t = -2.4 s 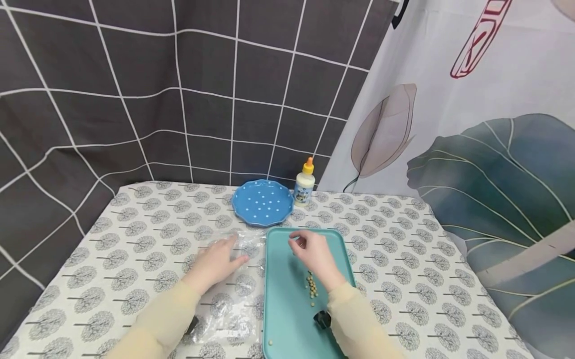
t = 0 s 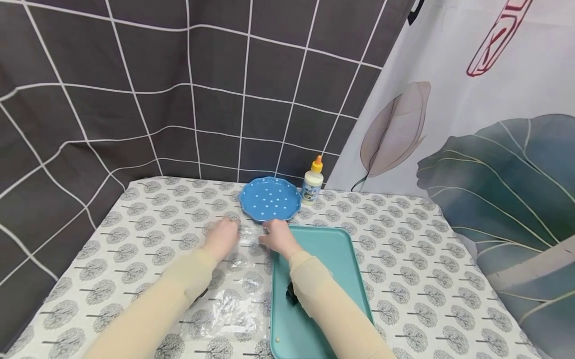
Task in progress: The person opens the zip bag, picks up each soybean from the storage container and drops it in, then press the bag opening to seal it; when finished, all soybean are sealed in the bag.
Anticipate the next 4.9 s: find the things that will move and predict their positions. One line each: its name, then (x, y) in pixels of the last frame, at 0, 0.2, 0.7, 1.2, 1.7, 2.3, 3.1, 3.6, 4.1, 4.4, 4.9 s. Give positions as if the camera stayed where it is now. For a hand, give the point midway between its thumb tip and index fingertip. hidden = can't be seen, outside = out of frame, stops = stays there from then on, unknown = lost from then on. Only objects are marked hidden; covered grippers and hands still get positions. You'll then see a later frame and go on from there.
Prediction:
left hand: (241, 228) (240, 229) (237, 233) (236, 234) (237, 229) (236, 232) (240, 238) (249, 243) (257, 245) (262, 247) (266, 243)
right hand: (264, 234) (264, 236) (262, 240) (261, 237) (261, 240) (262, 240) (254, 249) (256, 256) (261, 261) (266, 261) (270, 263)

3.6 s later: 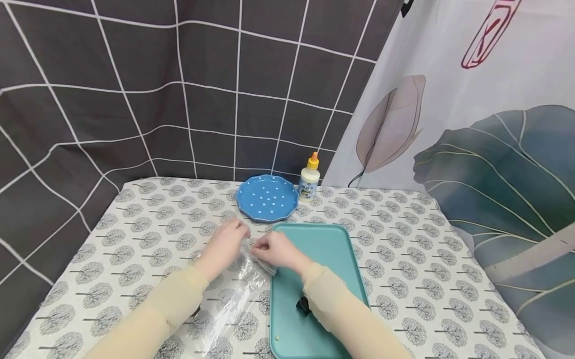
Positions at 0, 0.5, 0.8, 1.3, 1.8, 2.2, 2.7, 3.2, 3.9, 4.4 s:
left hand: (246, 242) (254, 244) (259, 246) (263, 242) (264, 245) (267, 250) (266, 252) (267, 257) (269, 261) (270, 261)
right hand: (253, 255) (259, 260) (264, 260) (268, 262) (271, 263) (268, 266) stops

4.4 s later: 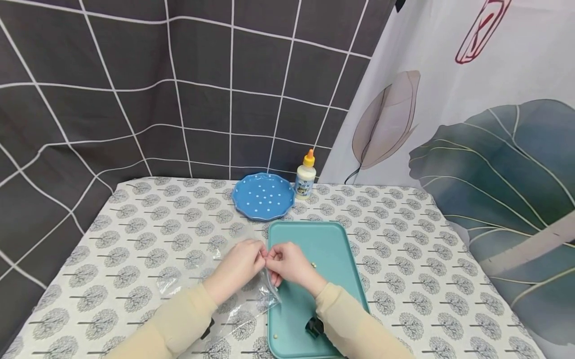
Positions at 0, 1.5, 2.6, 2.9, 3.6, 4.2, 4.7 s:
clear plastic zip bag: (229, 292) (233, 279) (242, 288) (242, 285) (237, 279) (239, 265) (236, 262)
left hand: (267, 260) (269, 264) (281, 273) (275, 265) (273, 263) (269, 253) (265, 255)
right hand: (267, 267) (287, 257) (292, 257) (293, 256) stops

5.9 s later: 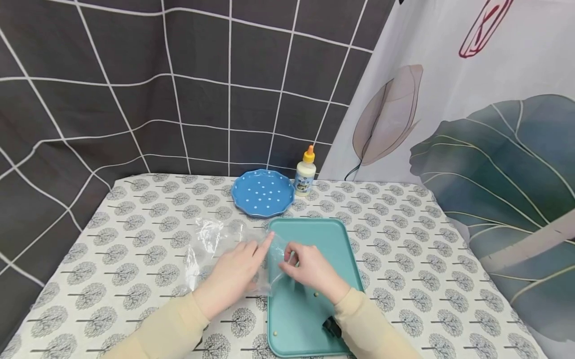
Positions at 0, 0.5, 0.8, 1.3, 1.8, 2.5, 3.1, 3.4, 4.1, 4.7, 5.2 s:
clear plastic zip bag: (234, 257) (237, 255) (235, 259) (234, 265) (235, 267) (238, 257) (235, 259) (233, 264) (233, 268) stops
yellow soybean: hidden hidden hidden hidden (313, 262) (313, 262) (313, 262) (314, 261) (313, 261) (301, 265) (285, 266)
left hand: (270, 261) (261, 255) (261, 253) (265, 258) (267, 259) (266, 240) (256, 234) (255, 242) (253, 249) (256, 249) (259, 251)
right hand: (286, 265) (287, 266) (286, 266) (290, 255) (315, 252) (320, 263) (319, 265) (319, 267) (319, 266) (306, 267) (288, 270)

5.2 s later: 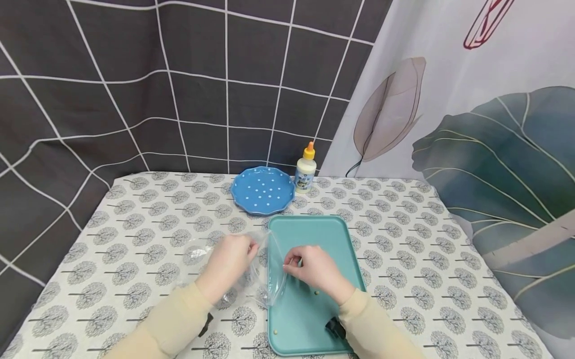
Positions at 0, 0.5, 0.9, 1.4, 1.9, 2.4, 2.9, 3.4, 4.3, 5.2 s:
yellow soybean: hidden hidden hidden hidden hidden (314, 266) (314, 266) (313, 264) (299, 263) (283, 270)
right hand: (288, 269) (287, 270) (293, 267) (304, 263) (312, 260) (318, 258) (318, 260) (317, 262) (303, 266) (286, 274)

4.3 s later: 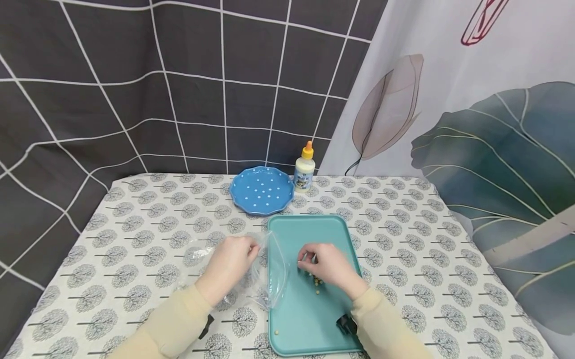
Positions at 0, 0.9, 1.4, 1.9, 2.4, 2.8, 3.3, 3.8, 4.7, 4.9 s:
yellow soybean: (299, 263) (283, 271) hidden hidden hidden hidden hidden hidden hidden hidden
left hand: (261, 248) (260, 249) (258, 245) (255, 244) (254, 243) stops
right hand: (303, 266) (286, 274) (289, 274) (292, 280) (285, 299) (280, 312) (278, 328) (278, 335) stops

